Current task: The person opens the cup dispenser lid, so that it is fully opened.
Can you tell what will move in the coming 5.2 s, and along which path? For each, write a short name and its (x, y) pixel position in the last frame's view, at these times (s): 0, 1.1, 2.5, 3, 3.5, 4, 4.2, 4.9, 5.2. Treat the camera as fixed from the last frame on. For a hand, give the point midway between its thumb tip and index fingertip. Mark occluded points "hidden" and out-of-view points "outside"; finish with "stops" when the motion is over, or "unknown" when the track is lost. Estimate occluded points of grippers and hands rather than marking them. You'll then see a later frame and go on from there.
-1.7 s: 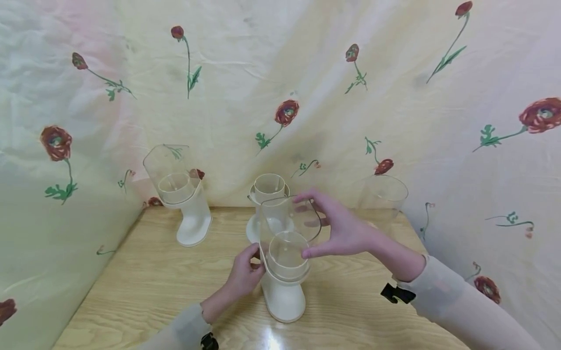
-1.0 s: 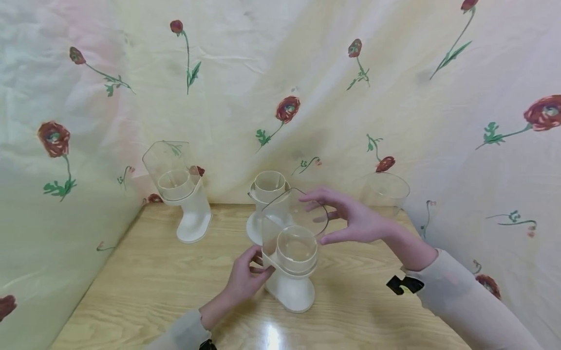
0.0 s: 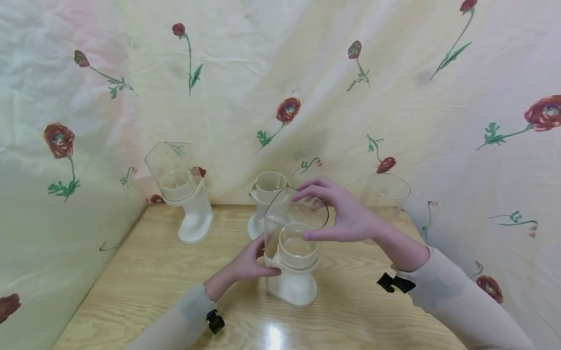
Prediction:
right hand: (307, 218) (292, 222) (289, 218) (284, 217) (289, 217) (301, 220) (295, 220) (294, 217) (302, 219)

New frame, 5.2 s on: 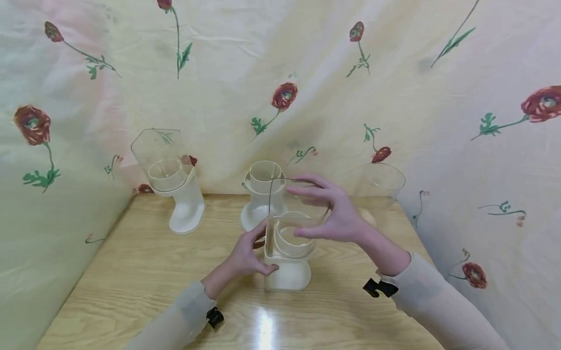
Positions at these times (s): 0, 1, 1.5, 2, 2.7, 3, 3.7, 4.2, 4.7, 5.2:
white cup dispenser base: (289, 255) (289, 254) (289, 254) (290, 254) (287, 256) (283, 257) (270, 256) (260, 255) (255, 255) (244, 252)
clear cup dispenser lid: (295, 215) (294, 215) (300, 210) (307, 198) (318, 182) (324, 178) (328, 186) (330, 192) (329, 202) (324, 209)
left hand: (285, 242) (286, 242) (286, 241) (286, 241) (280, 242) (275, 242) (260, 240) (252, 230) (250, 228) (244, 222)
right hand: (300, 211) (297, 212) (304, 205) (313, 193) (336, 165) (337, 165) (339, 169) (338, 174) (337, 182) (332, 186)

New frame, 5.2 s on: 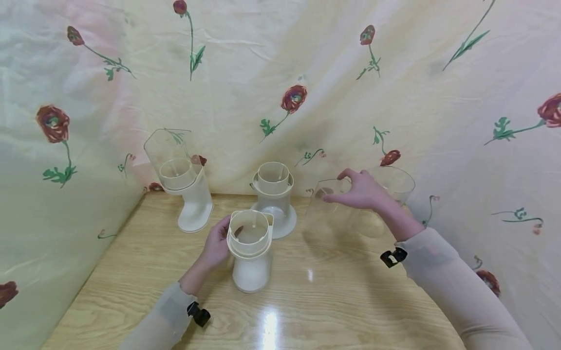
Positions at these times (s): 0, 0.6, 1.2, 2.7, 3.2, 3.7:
white cup dispenser base: (251, 252) (231, 230) (227, 210) hidden hidden hidden
left hand: (251, 222) (232, 203) (228, 188) unknown

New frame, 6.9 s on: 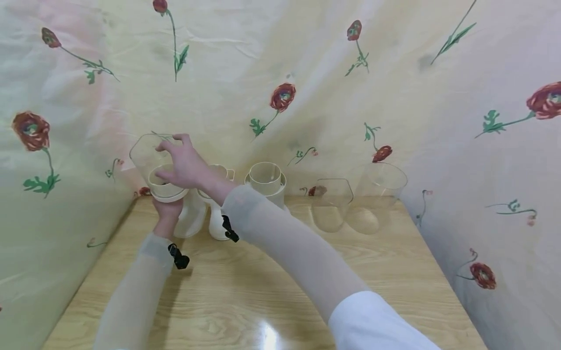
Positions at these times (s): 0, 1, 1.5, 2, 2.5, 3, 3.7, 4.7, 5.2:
white cup dispenser base: hidden (165, 214) (178, 236) (224, 252) (258, 256) (279, 260) (283, 265) stops
clear cup dispenser lid: (160, 164) (129, 165) (149, 177) (205, 193) (257, 198) (287, 206) (294, 217) (290, 220) (289, 220)
right hand: (165, 160) (121, 164) (146, 171) (202, 191) (258, 196) (289, 201) (296, 216) stops

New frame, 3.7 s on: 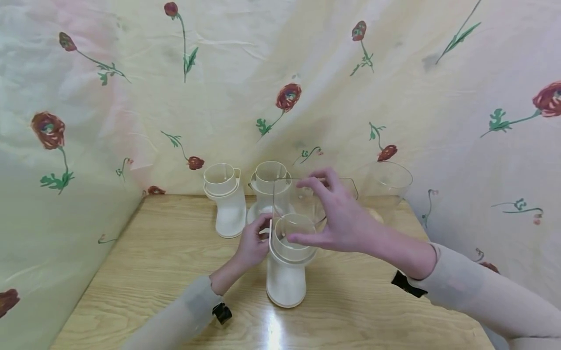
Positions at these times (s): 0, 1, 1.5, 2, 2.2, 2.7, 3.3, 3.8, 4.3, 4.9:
left hand: (290, 227) (291, 230) (288, 229) (280, 236) (286, 240) (294, 236) stops
right hand: (301, 213) (298, 219) (300, 217) (310, 215) (309, 208) (287, 203) (285, 205) (281, 206) (282, 209) (283, 212)

